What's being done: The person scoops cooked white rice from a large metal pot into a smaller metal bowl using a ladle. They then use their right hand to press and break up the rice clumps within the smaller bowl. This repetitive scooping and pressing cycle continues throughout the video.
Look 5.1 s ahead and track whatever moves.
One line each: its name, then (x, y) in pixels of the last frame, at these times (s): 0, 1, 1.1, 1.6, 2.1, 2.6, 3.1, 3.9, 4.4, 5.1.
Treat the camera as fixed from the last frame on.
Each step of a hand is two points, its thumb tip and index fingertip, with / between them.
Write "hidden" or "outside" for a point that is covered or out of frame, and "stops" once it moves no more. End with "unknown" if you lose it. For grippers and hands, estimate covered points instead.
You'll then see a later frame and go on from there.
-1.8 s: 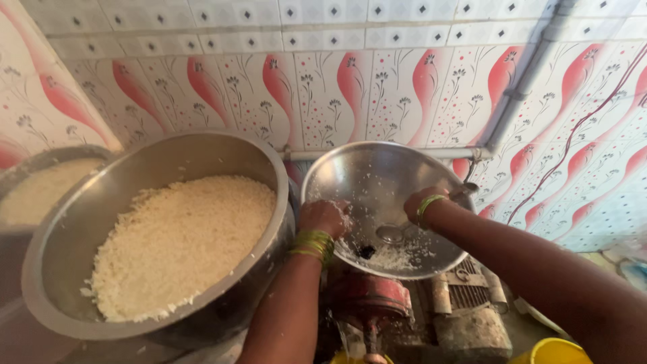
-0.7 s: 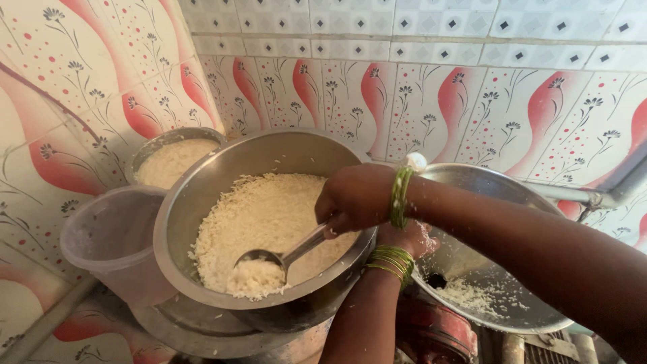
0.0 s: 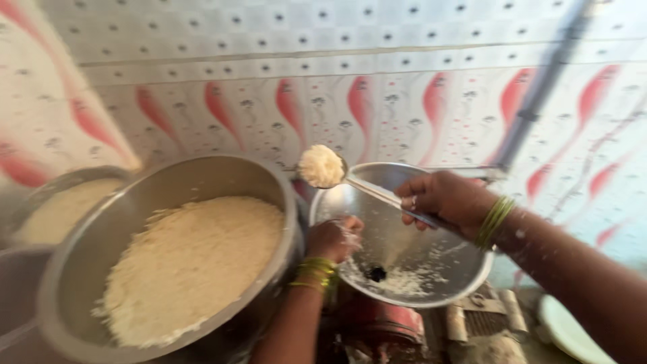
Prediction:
long-handled steel ladle: (389, 198) (355, 264) (358, 263) (357, 262) (356, 262) (358, 265) stops
left hand: (360, 239)/(358, 227) (374, 244)/(374, 247) (375, 242)/(374, 245) (372, 239)/(374, 240) (371, 240)/(373, 243) (375, 244)/(373, 249) (377, 251)/(377, 254) stops
right hand: (405, 204)/(394, 203) (388, 223)/(389, 212) (397, 221)/(395, 213) (401, 217)/(400, 213) (403, 221)/(402, 215) (392, 219)/(397, 208) (392, 227)/(394, 218) (400, 227)/(401, 220) (386, 229)/(387, 213) (403, 229)/(403, 230)

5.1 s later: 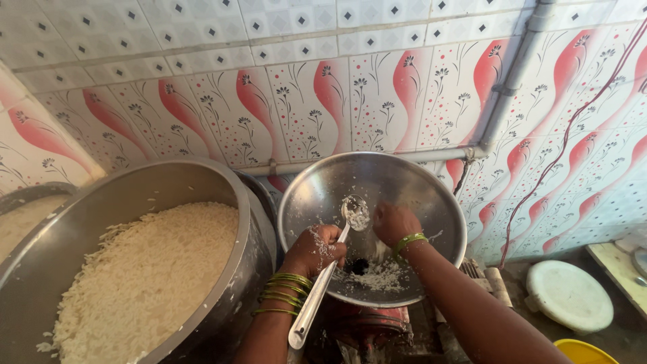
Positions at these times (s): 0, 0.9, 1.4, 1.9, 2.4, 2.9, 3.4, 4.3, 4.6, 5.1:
long-handled steel ladle: (330, 269) (408, 215) (411, 210) (375, 243) (277, 154) (166, 296) (181, 278) (353, 262) (347, 274) (348, 267)
left hand: (342, 249)/(343, 252) (329, 221)/(325, 216) (321, 228)/(322, 205) (314, 227)/(315, 213) (338, 235)/(337, 221) (360, 235)/(358, 231) (339, 225)/(322, 209) (355, 226)/(363, 236) (366, 243)/(372, 252) (362, 240)/(371, 246)
right hand: (378, 219)/(378, 219) (405, 222)/(390, 217) (404, 212)/(397, 214) (380, 252)/(382, 247) (266, 160)/(267, 157) (165, 304)/(180, 297) (196, 270)/(202, 275) (376, 211)/(389, 214) (356, 214)/(360, 197) (385, 205)/(384, 198)

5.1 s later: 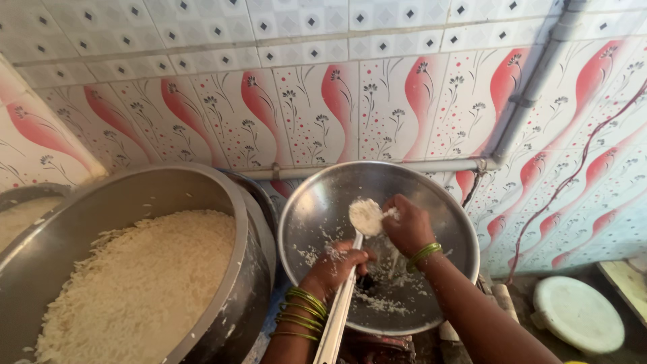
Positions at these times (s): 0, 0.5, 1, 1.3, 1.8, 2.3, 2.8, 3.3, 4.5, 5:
long-handled steel ladle: (347, 283) (345, 287) (346, 287) (352, 295) (349, 288) (350, 288) (351, 294) (347, 278) (410, 221) (181, 231)
left hand: (363, 255)/(372, 262) (363, 255)/(372, 260) (363, 256)/(373, 259) (373, 265)/(375, 270) (367, 258)/(372, 262) (367, 257)/(374, 261) (373, 265)/(371, 272) (345, 237)/(360, 245) (331, 258)/(324, 251) (352, 257)/(344, 250)
right hand: (389, 219)/(388, 211) (391, 218)/(389, 213) (391, 218)/(391, 215) (366, 233)/(366, 217) (383, 225)/(382, 218) (389, 224)/(387, 218) (364, 234)/(367, 222) (381, 228)/(382, 229) (393, 224)/(388, 224) (170, 241)/(183, 241)

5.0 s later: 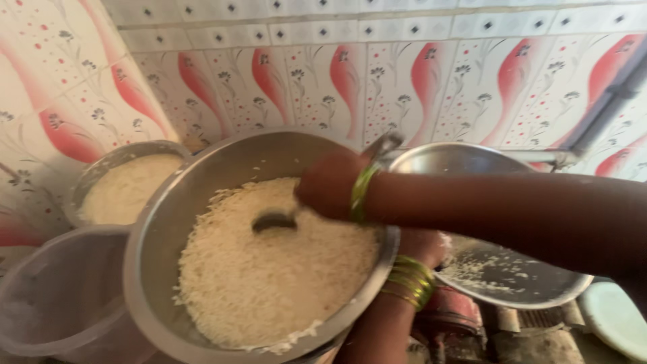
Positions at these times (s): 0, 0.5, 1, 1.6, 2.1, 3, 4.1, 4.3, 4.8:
long-handled steel ladle: (326, 190) (321, 255) (323, 249) (514, 217) (442, 259) (443, 265) (453, 271) (448, 269) (443, 268)
left hand: (448, 234)/(437, 227) (452, 238)/(443, 231) (445, 237)/(437, 228) (466, 204)/(477, 211) (457, 231)/(461, 236) (465, 231)/(468, 233) (486, 242)/(477, 249) (474, 241)/(474, 244) (467, 235)/(467, 237)
right hand: (318, 199)/(325, 201) (324, 266)/(329, 257) (344, 246)/(350, 248) (530, 215)/(506, 222) (483, 200)/(488, 189) (501, 206)/(494, 203) (481, 224)/(483, 203) (489, 215)/(485, 207) (499, 212)/(495, 201)

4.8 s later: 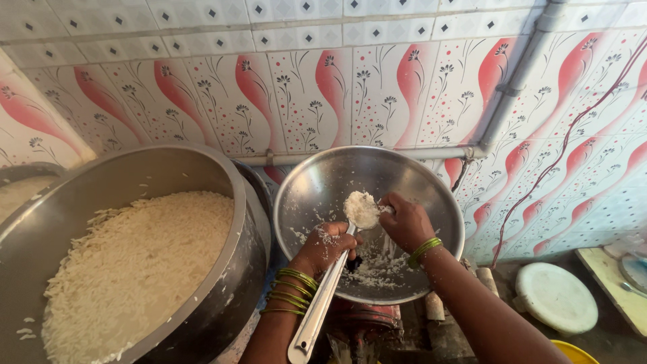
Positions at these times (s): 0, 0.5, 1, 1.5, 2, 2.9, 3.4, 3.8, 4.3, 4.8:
long-handled steel ladle: (333, 275) (333, 275) (336, 282) (335, 281) (338, 282) (354, 238) (387, 232) (400, 126) (171, 254) (163, 283)
left hand: (354, 241)/(359, 242) (354, 241)/(359, 243) (362, 250)/(360, 252) (361, 245)/(358, 249) (365, 250)/(363, 253) (341, 213)/(346, 214) (331, 236)/(324, 226) (327, 237)/(328, 223) (342, 237)/(337, 223) (354, 235)/(347, 223)
right hand: (387, 215)/(386, 205) (388, 214)/(385, 206) (371, 231)/(372, 215) (383, 222)/(379, 218) (364, 231)/(366, 218) (362, 247)/(354, 243) (382, 238)/(383, 237) (385, 132)/(373, 133) (167, 268)/(180, 262) (172, 291)/(179, 276)

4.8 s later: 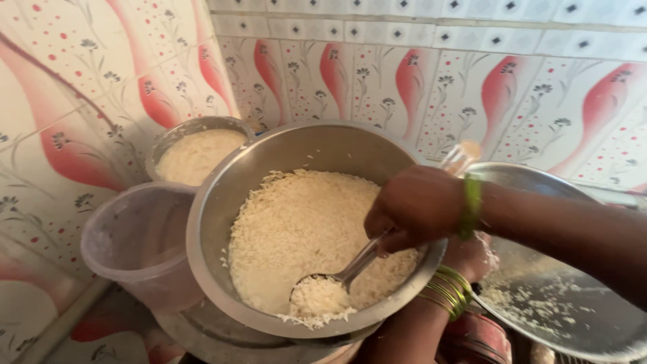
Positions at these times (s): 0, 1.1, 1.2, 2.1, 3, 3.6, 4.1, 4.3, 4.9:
long-handled steel ladle: (376, 244) (512, 268) (500, 266) (480, 275) (483, 274) (487, 274) stops
left hand: (498, 254)/(488, 241) (513, 230)/(509, 235) (501, 231)/(500, 240) (511, 250)/(513, 249) (513, 248)/(515, 245) (515, 249)/(518, 246) (515, 255)/(514, 253) (518, 260)/(517, 260) (516, 253)/(518, 249)
right hand: (387, 253)/(388, 241) (514, 251)/(502, 264) (524, 238)/(519, 251) (553, 224)/(548, 215) (558, 222)/(551, 216) (558, 225)/(550, 217) (536, 225)/(539, 207) (532, 231)/(542, 212) (554, 225)/(551, 217)

